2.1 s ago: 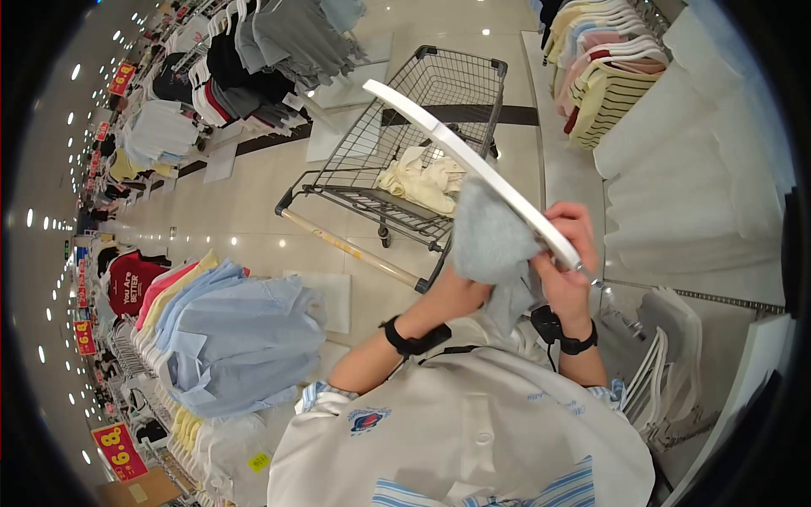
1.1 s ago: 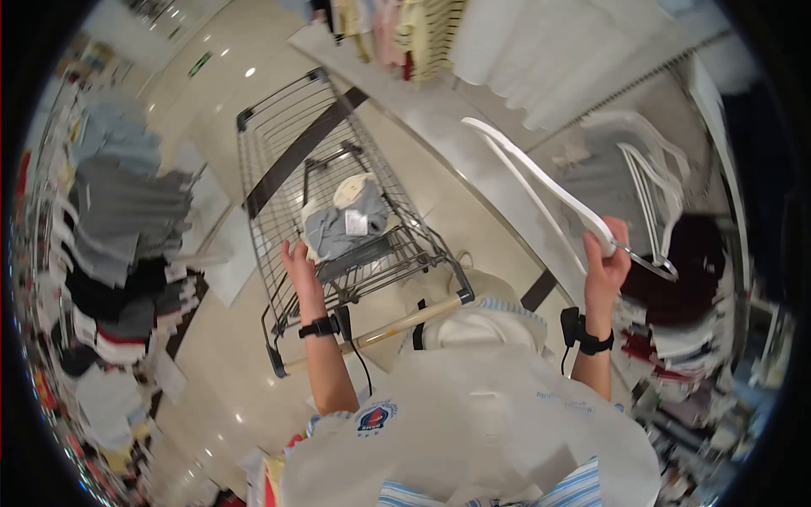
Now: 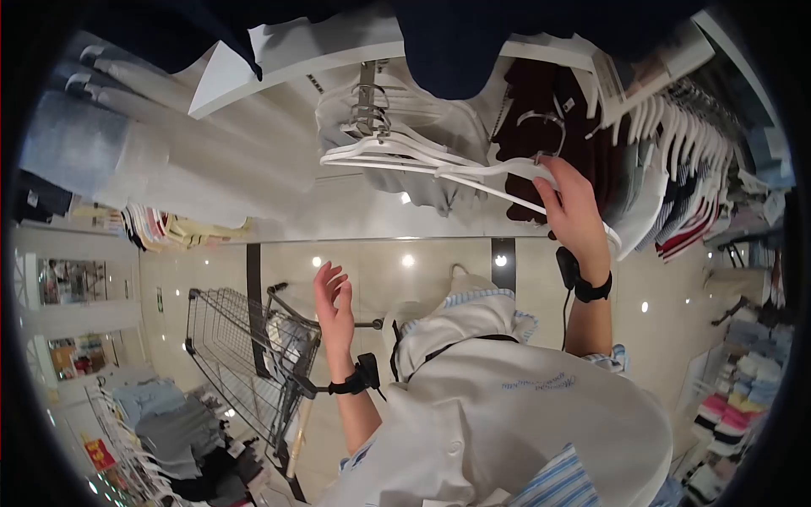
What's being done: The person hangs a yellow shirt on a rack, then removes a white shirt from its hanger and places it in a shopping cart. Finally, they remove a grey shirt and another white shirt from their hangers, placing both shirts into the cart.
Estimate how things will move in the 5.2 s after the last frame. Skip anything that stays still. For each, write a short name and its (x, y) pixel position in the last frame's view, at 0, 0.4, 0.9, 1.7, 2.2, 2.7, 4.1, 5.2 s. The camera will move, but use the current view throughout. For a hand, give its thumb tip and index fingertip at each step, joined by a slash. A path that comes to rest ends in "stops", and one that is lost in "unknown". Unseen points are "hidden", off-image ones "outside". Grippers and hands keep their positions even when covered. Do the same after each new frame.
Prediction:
white hanger: (522, 177) (542, 140) (409, 108) (397, 113) hidden hidden hidden hidden
white shirt: hidden hidden hidden hidden hidden hidden (495, 156) (440, 125)
white hanger: hidden hidden hidden hidden hidden hidden (467, 98) (402, 72)
left hand: (344, 284)/(327, 264) (333, 304)/(320, 292) (294, 279)/(287, 266) (265, 296)/(260, 284) (299, 299)/(290, 290) (406, 354)/(393, 350) (406, 371)/(391, 361) (375, 382)/(365, 376)
right hand: (542, 180)/(541, 161) (565, 136)/(558, 114) (417, 97)/(410, 82) (414, 112)/(402, 97) (404, 88)/(396, 68) (396, 87)/(392, 76) (486, 109)/(487, 94) (404, 77)/(403, 62)

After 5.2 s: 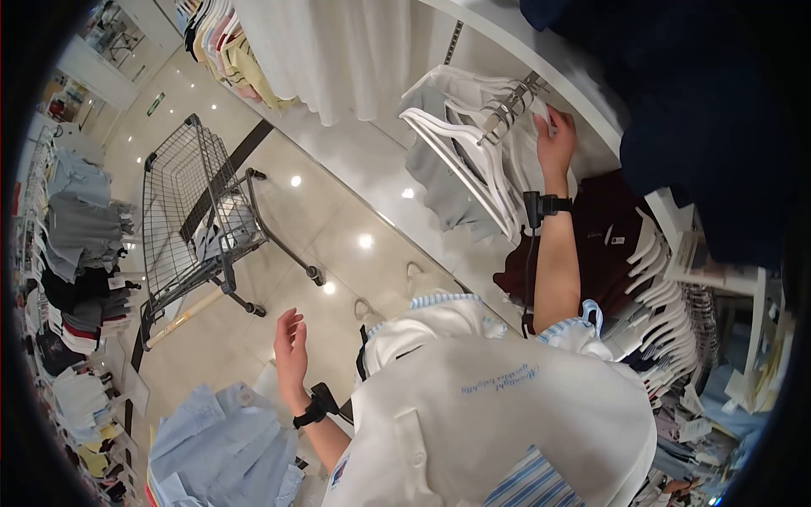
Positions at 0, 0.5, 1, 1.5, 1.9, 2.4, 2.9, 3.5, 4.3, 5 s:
white shirt: (527, 171) (517, 168) (515, 162) (511, 161) (519, 169) (525, 259) (503, 340) (465, 402) (342, 432) (264, 408)
white hanger: (539, 112) (525, 121) (526, 113) (516, 113) (533, 124) (562, 226) (562, 373) (528, 450) (514, 419) (234, 389)
left hand: (301, 324)/(295, 311) (347, 321)/(339, 308) (349, 317)/(340, 305) (353, 326)/(342, 315) (353, 322)/(344, 309) (323, 305)/(321, 288) (345, 318)/(351, 299) (418, 431)/(421, 425) (315, 502)/(319, 491) (168, 476)/(188, 468)
right hand: (538, 116)/(546, 106) (521, 123)/(527, 111) (524, 117)/(532, 105) (514, 117)/(520, 108) (537, 131)/(541, 124) (566, 239)/(574, 235) (562, 399)/(571, 397) (544, 459)/(551, 447) (532, 445)/(544, 428) (253, 423)/(238, 399)

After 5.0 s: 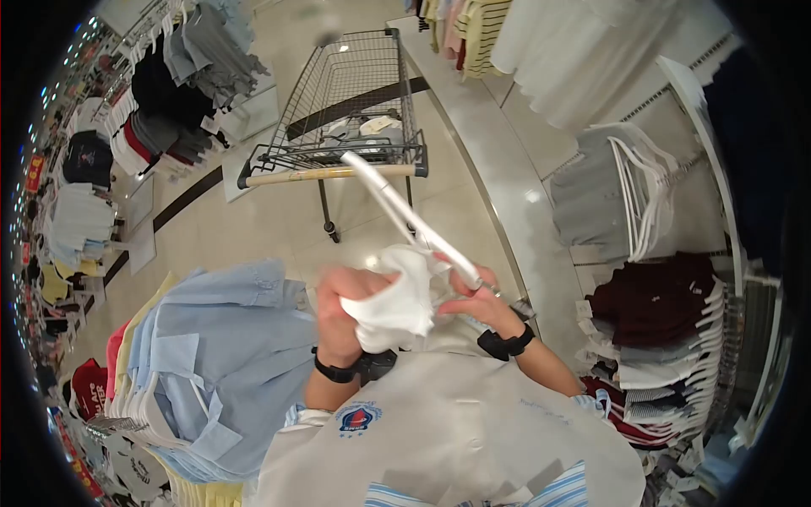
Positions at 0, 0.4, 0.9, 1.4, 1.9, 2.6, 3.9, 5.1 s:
white shirt: (397, 304) (380, 251) (473, 186) (404, 65) (344, 141) (353, 136) stops
white hanger: (444, 251) (461, 171) (499, 85) (540, 65) (483, 70) (516, 116) (684, 262) (686, 207)
left hand: (326, 309)/(364, 312) (309, 202)/(331, 215) (518, 139)/(504, 127) outside (306, 115)/(305, 119) (389, 127)/(392, 116) (608, 210)/(606, 199) (608, 171)/(600, 160)
right hand: (438, 301)/(436, 266) (469, 190)/(468, 187) (511, 93)/(509, 89) (536, 77)/(534, 75) (477, 79)/(480, 79) (519, 124)/(527, 120) (684, 262)/(688, 261) (687, 210)/(690, 209)

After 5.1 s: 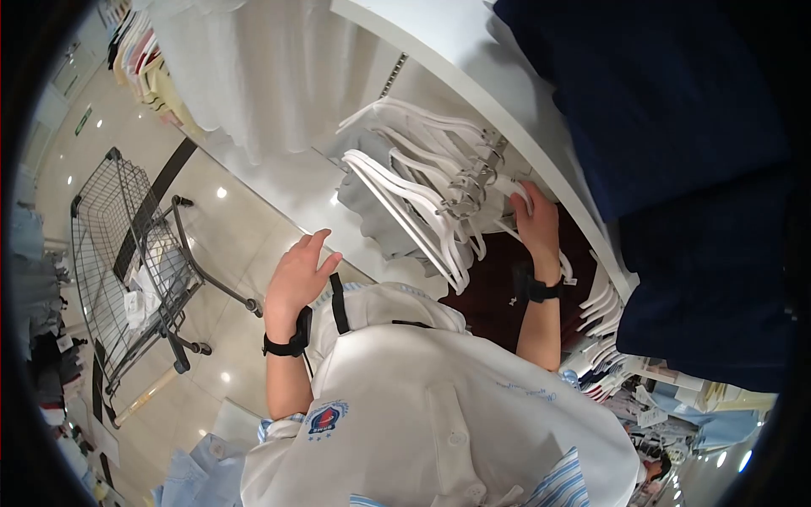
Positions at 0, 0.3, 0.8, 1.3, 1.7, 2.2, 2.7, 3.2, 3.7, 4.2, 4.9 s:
white hanger: (512, 193) (494, 183) hidden hidden hidden hidden hidden hidden hidden hidden hidden
white shirt: hidden hidden hidden hidden hidden (488, 283) (454, 342) (387, 424) (344, 453) (299, 458) (341, 426)
white hanger: hidden hidden hidden hidden (503, 178) (525, 223) (514, 362) (433, 485) outside (360, 504) (384, 439)
left hand: (337, 255)/(326, 233) (303, 284)/(292, 266) (264, 280)/(255, 261) (252, 288)/(244, 273) (252, 286)/(244, 268) (294, 284)/(288, 264) (355, 366)/(352, 343) (390, 481)/(387, 468) (304, 505)/(300, 496) outside (359, 495)/(364, 473)
right hand: (515, 200)/(521, 189) (498, 180)/(502, 165) (507, 179)/(506, 166) (484, 160)/(493, 149) (502, 166)/(505, 158) (527, 237)/(533, 235) (515, 378)/(523, 373) (440, 490)/(449, 487) outside outside/(390, 504) (432, 449)/(401, 455)

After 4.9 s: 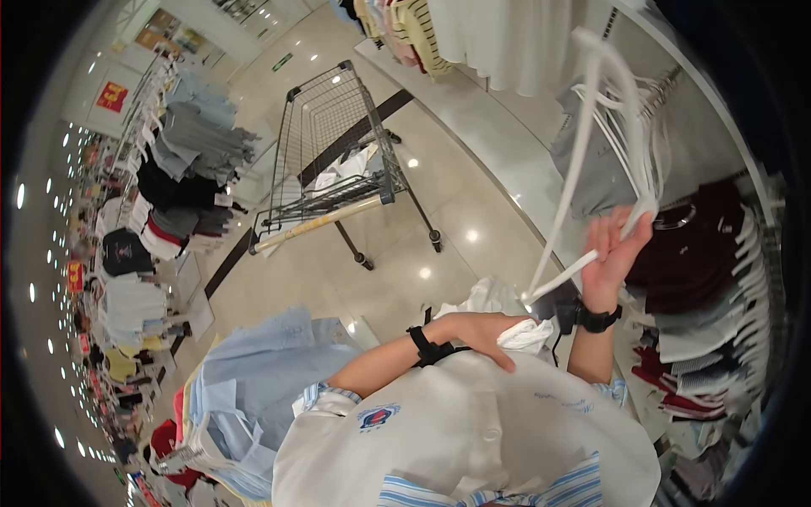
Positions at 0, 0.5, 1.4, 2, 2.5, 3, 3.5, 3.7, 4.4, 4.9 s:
white shirt: (507, 319) (373, 183) (330, 180) stops
white hanger: (615, 190) (575, 126) (447, 95) (586, 205) (695, 291) (705, 208) (711, 176) (708, 177) (683, 121) (669, 124)
left hand: (521, 352)/(537, 329) (316, 133)/(320, 124) (282, 164)/(283, 165) (464, 145)/(471, 134) (568, 206)/(573, 195) (523, 161)/(525, 150) (506, 147)/(509, 141) (504, 138)/(505, 133) (517, 132)/(515, 128) (494, 153)/(490, 147)
right hand: (650, 212)/(621, 225) (613, 142)/(592, 155) (460, 96)/(471, 104) (591, 206)/(601, 217) (697, 283)/(700, 285) (710, 207)/(715, 209) (716, 176)/(724, 179) (713, 176)/(721, 180) (679, 114)/(682, 114) (662, 112)/(663, 101)

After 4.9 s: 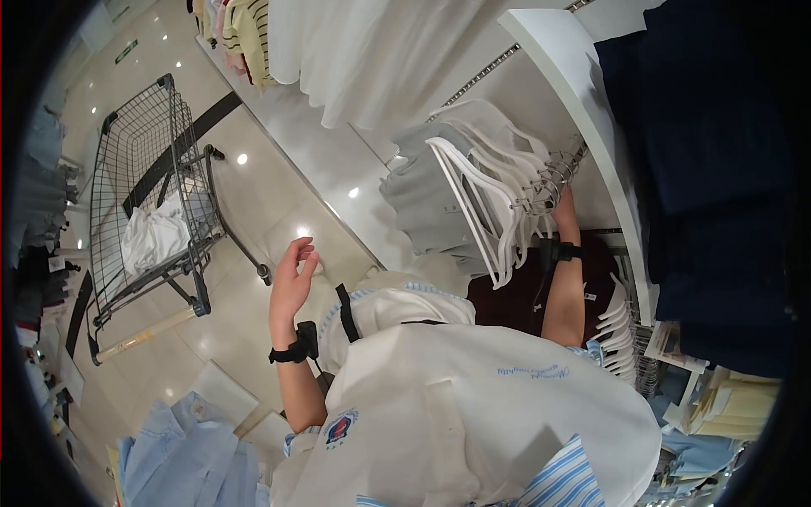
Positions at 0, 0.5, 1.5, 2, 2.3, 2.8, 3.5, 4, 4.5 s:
white shirt: hidden hidden (547, 230) (531, 309) (488, 376) (445, 453) (409, 483) (328, 486) (275, 441)
white hanger: hidden hidden hidden (560, 300) (525, 382) (471, 453) (442, 473) (407, 457) (293, 463)
left hand: (315, 255)/(311, 241) (324, 262)/(318, 248) (367, 292)/(358, 277) (395, 299)/(396, 280) (384, 338)/(390, 324) (431, 434)/(446, 420) (350, 486)/(350, 479) (284, 482)/(297, 469) (277, 431)/(293, 413)
right hand: (540, 182)/(544, 167) (572, 180)/(570, 170) (578, 205)/(570, 210) (557, 315)/(562, 309) (522, 390)/(531, 386) (474, 466)/(481, 460) (464, 475)/(462, 463) (455, 477)/(438, 460) (336, 489)/(299, 481)

